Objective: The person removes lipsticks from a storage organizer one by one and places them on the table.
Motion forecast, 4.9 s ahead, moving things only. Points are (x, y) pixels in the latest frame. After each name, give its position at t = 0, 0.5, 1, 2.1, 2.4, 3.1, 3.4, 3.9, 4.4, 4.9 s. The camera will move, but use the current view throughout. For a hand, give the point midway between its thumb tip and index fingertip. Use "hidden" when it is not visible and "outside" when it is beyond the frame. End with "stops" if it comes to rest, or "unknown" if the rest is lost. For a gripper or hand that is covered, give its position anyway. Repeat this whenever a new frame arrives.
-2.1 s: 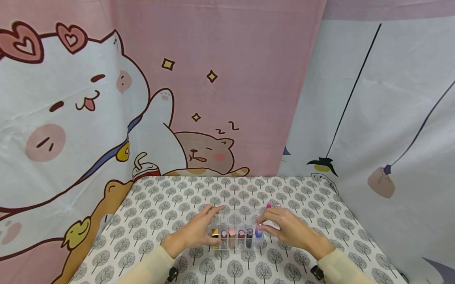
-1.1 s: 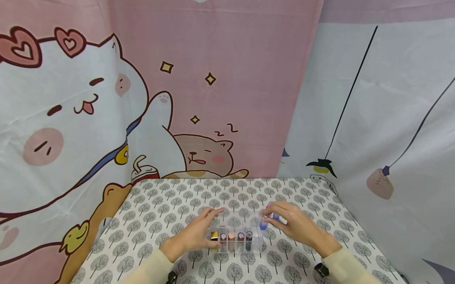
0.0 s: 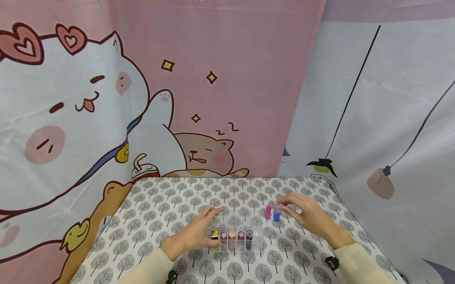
blue and pink gradient lipstick: (277, 214) (282, 208) (286, 208) (287, 209) (287, 210) (285, 213) stops
right hand: (285, 209) (289, 205) stops

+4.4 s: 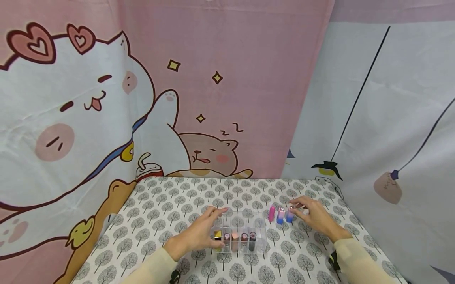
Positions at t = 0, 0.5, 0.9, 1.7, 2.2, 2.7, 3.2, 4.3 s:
right hand: (296, 209) (296, 207) (294, 207) (283, 214) (275, 222) (269, 226) (265, 230) (256, 239)

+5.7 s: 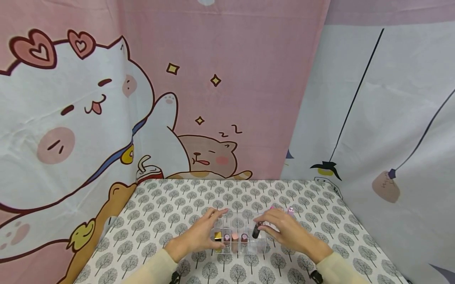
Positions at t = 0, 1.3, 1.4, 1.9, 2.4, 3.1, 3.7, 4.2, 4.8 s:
black lipstick: (257, 231) (275, 216) (276, 214) (286, 207) (294, 205) (303, 207) (302, 212) (300, 213) (299, 215)
right hand: (263, 227) (281, 212) (283, 210) (294, 203) (301, 200) (309, 201) (307, 206) (305, 207) (304, 208)

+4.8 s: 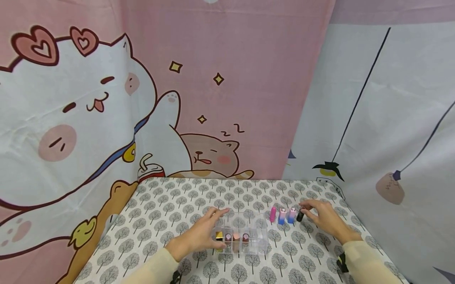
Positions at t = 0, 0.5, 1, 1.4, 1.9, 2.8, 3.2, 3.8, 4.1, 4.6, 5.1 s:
right hand: (306, 209) (306, 210) (306, 209) (306, 207) (302, 206) (278, 215) (265, 224) (249, 235) (247, 240) stops

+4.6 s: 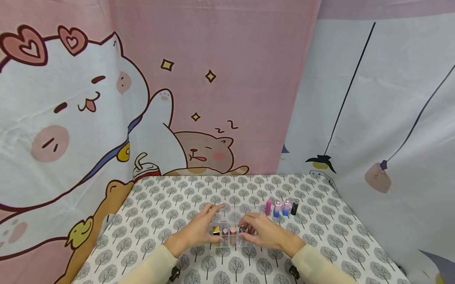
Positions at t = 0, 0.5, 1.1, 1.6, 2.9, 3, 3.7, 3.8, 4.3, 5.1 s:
dark red lipstick: (242, 232) (242, 231) (242, 231) (242, 230) (247, 221) (249, 219) (258, 211) (260, 210) (268, 207) (271, 212)
right hand: (243, 233) (243, 231) (242, 232) (244, 230) (250, 221) (252, 219) (262, 211) (264, 210) (273, 207) (275, 212)

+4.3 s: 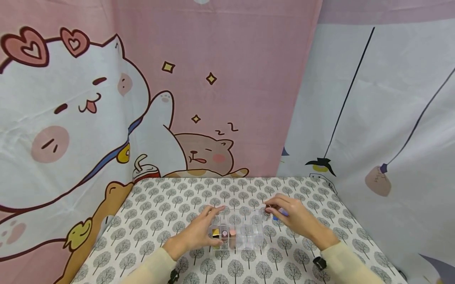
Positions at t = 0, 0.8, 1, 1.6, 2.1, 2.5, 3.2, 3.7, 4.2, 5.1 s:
dark red lipstick: (268, 210) (270, 215) (271, 216) stops
right hand: (272, 210) (275, 215) (274, 216) (274, 217) (274, 218) (273, 218) (273, 218) (273, 216) (268, 216) (249, 228)

